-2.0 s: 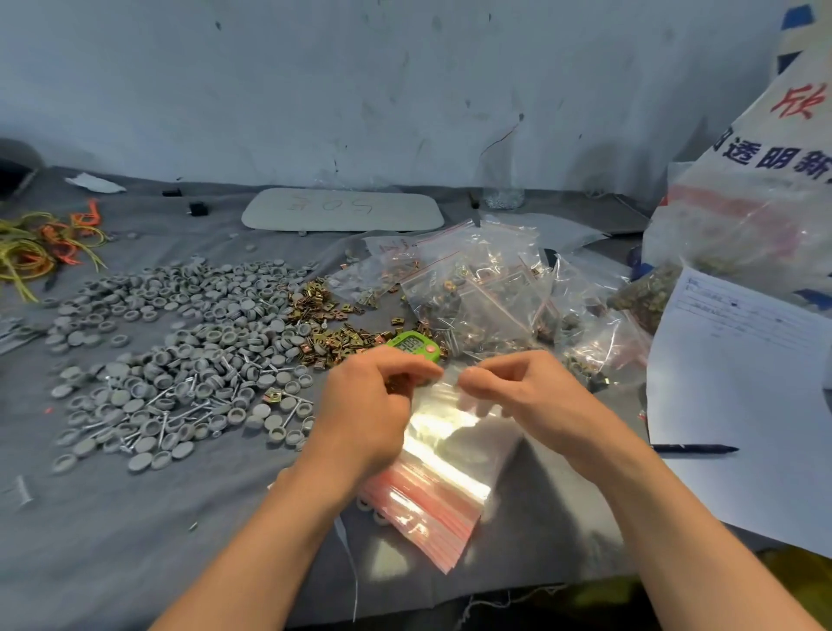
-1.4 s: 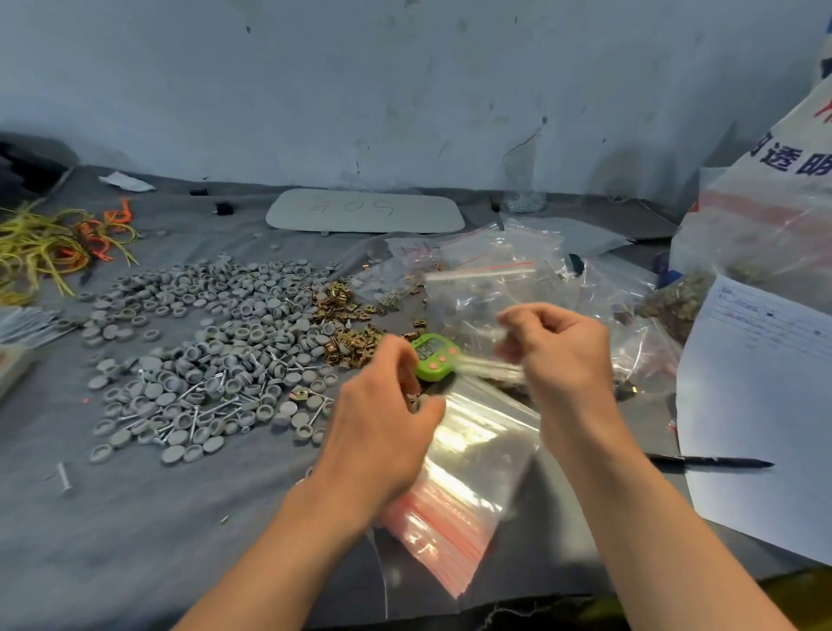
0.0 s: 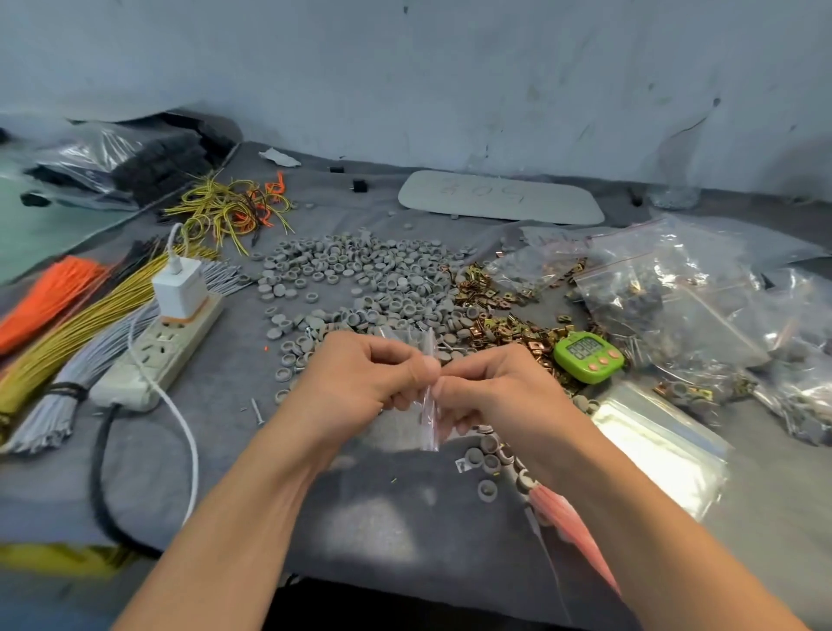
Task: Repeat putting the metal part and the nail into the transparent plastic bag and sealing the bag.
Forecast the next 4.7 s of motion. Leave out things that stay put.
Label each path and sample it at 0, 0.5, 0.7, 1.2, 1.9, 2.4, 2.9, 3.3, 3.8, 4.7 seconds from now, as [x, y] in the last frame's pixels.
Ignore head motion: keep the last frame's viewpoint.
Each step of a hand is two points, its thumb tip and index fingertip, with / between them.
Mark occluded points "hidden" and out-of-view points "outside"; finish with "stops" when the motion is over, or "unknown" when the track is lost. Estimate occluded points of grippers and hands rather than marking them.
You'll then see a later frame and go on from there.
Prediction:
small transparent zip bag: [410, 390] [428, 366] [419, 381] [393, 354] [360, 317] [365, 326] [365, 341] [367, 342] [365, 357] [334, 343]
left hand: [439, 367]/[436, 381] [441, 366]/[434, 358] [427, 371]/[409, 376] [407, 367]/[406, 395] [415, 364]/[401, 384] [409, 350]/[395, 386] [450, 408]/[427, 420] [429, 397]/[411, 417] [363, 396]/[364, 300] [355, 387]/[329, 302]
right hand: [432, 396]/[418, 403] [449, 367]/[459, 395] [440, 373]/[439, 399] [419, 367]/[414, 403] [419, 382]/[411, 397] [415, 378]/[384, 371] [398, 384]/[391, 343] [409, 370]/[370, 367] [390, 338]/[355, 341] [466, 362]/[457, 358]

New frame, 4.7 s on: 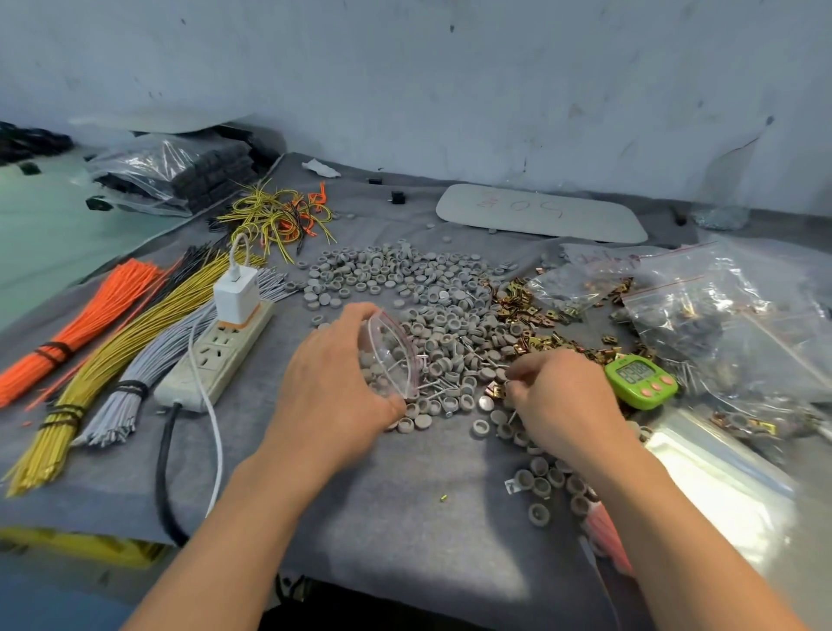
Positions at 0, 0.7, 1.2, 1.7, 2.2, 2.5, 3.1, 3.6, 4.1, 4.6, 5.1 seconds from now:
small transparent zip bag: [386, 356] [382, 370] [404, 373] [394, 359] [408, 375] [423, 385] [414, 364] [414, 367] [419, 368] [394, 351] [392, 354]
left hand: [404, 401]/[385, 316] [395, 392]/[380, 333] [429, 402]/[416, 348] [412, 377]/[399, 334] [429, 394]/[412, 342] [436, 407]/[433, 365] [425, 382]/[414, 345] [422, 380]/[412, 346] [430, 388]/[423, 348] [407, 364]/[393, 327] [397, 372]/[387, 319]
right hand: [512, 381]/[502, 376] [480, 385]/[459, 372] [405, 366]/[392, 353] [454, 407]/[440, 406] [447, 396]/[442, 398] [427, 382]/[409, 381] [454, 400]/[438, 388] [454, 368]/[440, 373] [443, 360]/[422, 349] [441, 436]/[403, 421] [439, 421]/[425, 421]

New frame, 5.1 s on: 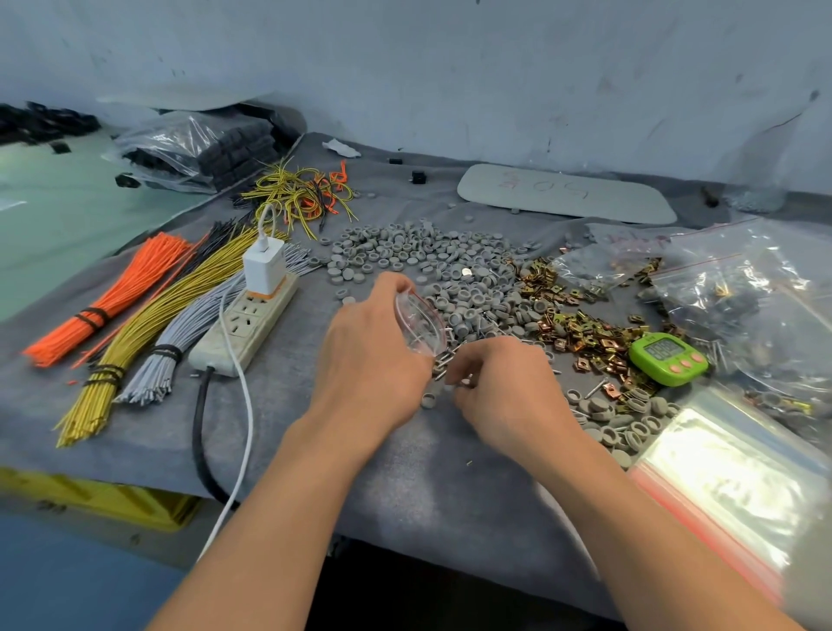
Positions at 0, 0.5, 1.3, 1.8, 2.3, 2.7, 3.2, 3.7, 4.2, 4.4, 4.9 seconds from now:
small transparent zip bag: [419, 323] [448, 357] [422, 322] [435, 346] [413, 324] [411, 322] [436, 358] [375, 296] [363, 293] [362, 295] [412, 333]
left hand: [423, 340]/[415, 288] [460, 369]/[467, 329] [431, 336]/[428, 302] [438, 364]/[445, 318] [425, 336]/[420, 300] [419, 334]/[417, 295] [438, 373]/[459, 336] [391, 300]/[378, 272] [380, 299]/[366, 268] [379, 301]/[365, 268] [416, 342]/[417, 312]
right hand: [463, 391]/[450, 389] [448, 355]/[431, 355] [463, 386]/[454, 389] [448, 338]/[448, 352] [462, 350]/[447, 347] [476, 387]/[448, 377] [430, 355]/[431, 378] [447, 344]/[428, 338] [457, 380]/[432, 371] [457, 379]/[445, 375] [454, 326]/[442, 328]

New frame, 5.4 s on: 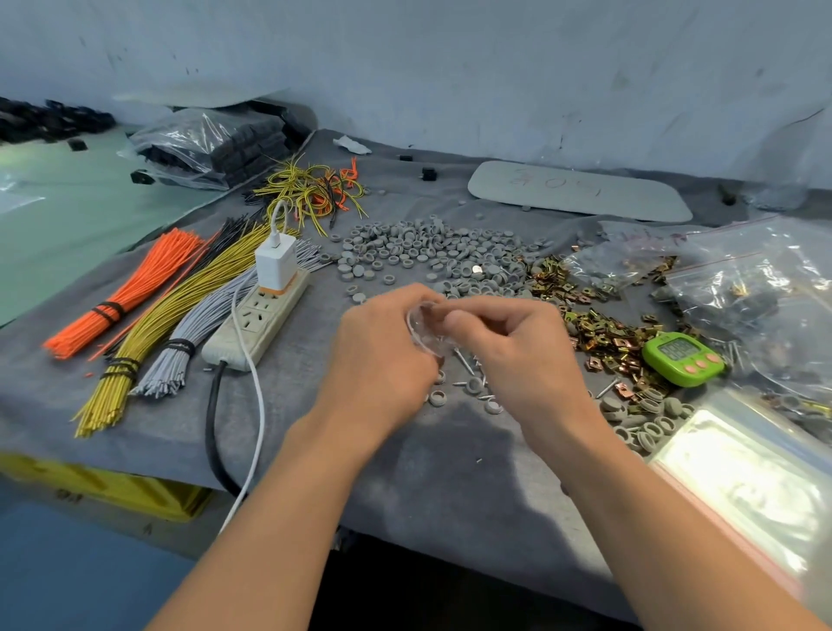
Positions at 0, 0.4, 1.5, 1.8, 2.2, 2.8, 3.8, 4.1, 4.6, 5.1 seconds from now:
small transparent zip bag: [428, 330] [409, 309] [449, 337] [432, 320] [416, 305] [425, 318] [391, 295] [391, 296] [450, 338] [410, 299]
left hand: [437, 344]/[451, 315] [417, 314]/[426, 296] [471, 347]/[472, 313] [449, 335]/[444, 300] [442, 310]/[422, 278] [444, 327]/[430, 290] [424, 300]/[394, 266] [418, 301]/[392, 269] [473, 336]/[458, 306] [435, 306]/[402, 270]
right hand: [446, 318]/[431, 313] [464, 378]/[439, 370] [447, 334]/[436, 320] [482, 311]/[463, 304] [471, 378]/[452, 368] [489, 304]/[479, 308] [469, 371]/[451, 363] [488, 368]/[450, 366] [438, 309]/[433, 299] [465, 366]/[432, 347]

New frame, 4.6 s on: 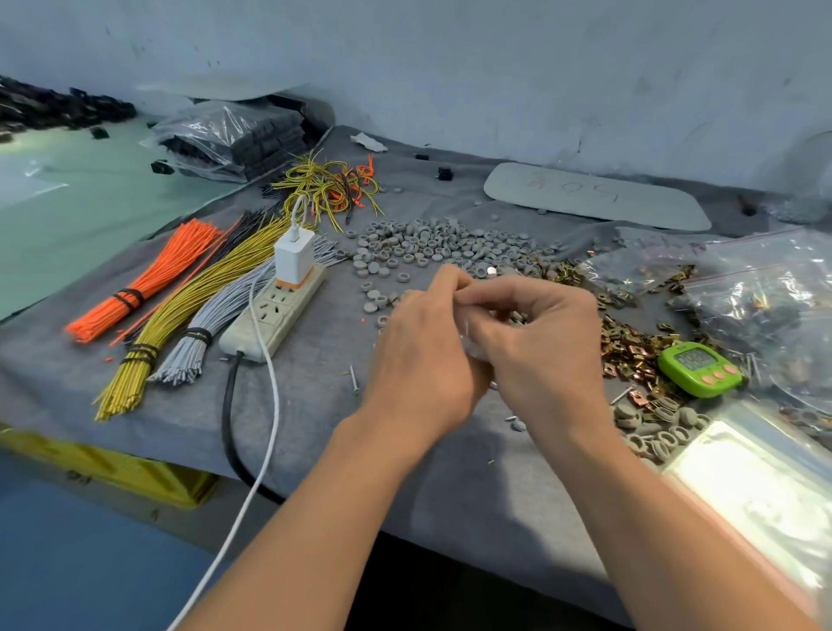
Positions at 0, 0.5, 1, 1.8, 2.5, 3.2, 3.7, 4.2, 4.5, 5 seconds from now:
small transparent zip bag: [468, 338] [430, 298] [415, 299] [409, 303] [468, 347] [461, 326] [468, 333] [490, 347] [495, 333] [521, 334]
left hand: [491, 337]/[478, 307] [454, 306]/[424, 269] [439, 307]/[407, 272] [433, 315]/[402, 275] [478, 374]/[486, 308] [482, 352]/[470, 291] [487, 355]/[475, 300] [496, 373]/[510, 308] [515, 370]/[511, 285] [523, 369]/[526, 335]
right hand: [458, 309]/[454, 299] [479, 367]/[447, 347] [487, 350]/[476, 344] [558, 360]/[547, 363] [470, 336]/[455, 328] [540, 366]/[529, 368] [521, 368]/[517, 380] [486, 336]/[478, 345] [492, 316]/[502, 338] [604, 295]/[581, 325]

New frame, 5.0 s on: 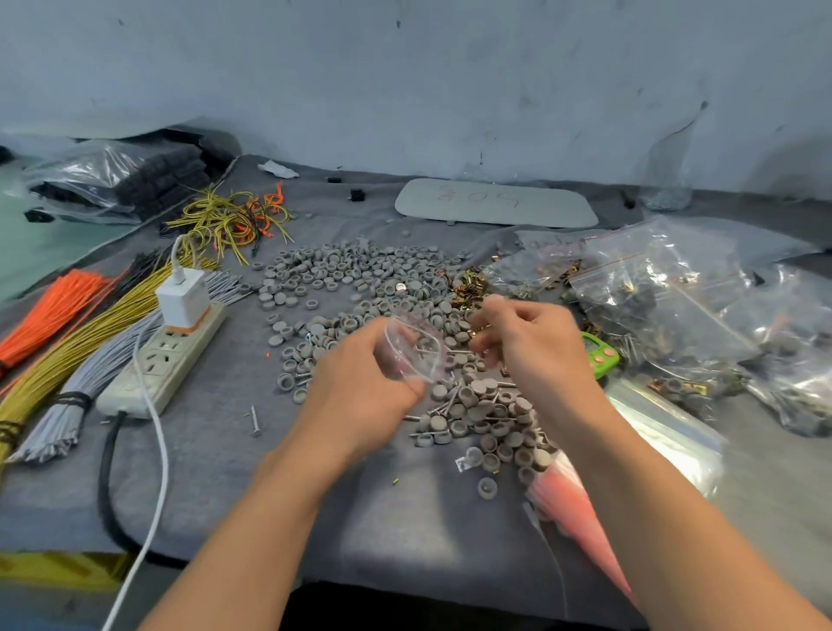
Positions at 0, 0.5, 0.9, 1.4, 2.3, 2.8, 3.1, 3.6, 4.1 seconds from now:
small transparent zip bag: [413, 350] [435, 350] [446, 359] [439, 376] [452, 378] [453, 391] [449, 382] [445, 374] [455, 383]
brass metal clip: hidden hidden [507, 345] [499, 360] [489, 369] [491, 364] [487, 365] [475, 364] [491, 377]
left hand: [420, 383]/[417, 350] [431, 368]/[432, 311] [451, 375]/[450, 321] [422, 406]/[443, 342] [492, 383]/[512, 349] [486, 370]/[492, 360] [490, 373]/[496, 353] [481, 374]/[502, 340] [503, 398]/[517, 359]
right hand: [482, 303]/[468, 333] [532, 360]/[494, 352] [512, 351]/[496, 336] [506, 358]/[502, 351] [491, 373]/[490, 368] [491, 379]/[486, 368] [491, 381]/[484, 362] [473, 363]/[468, 379] [488, 382]/[488, 408]

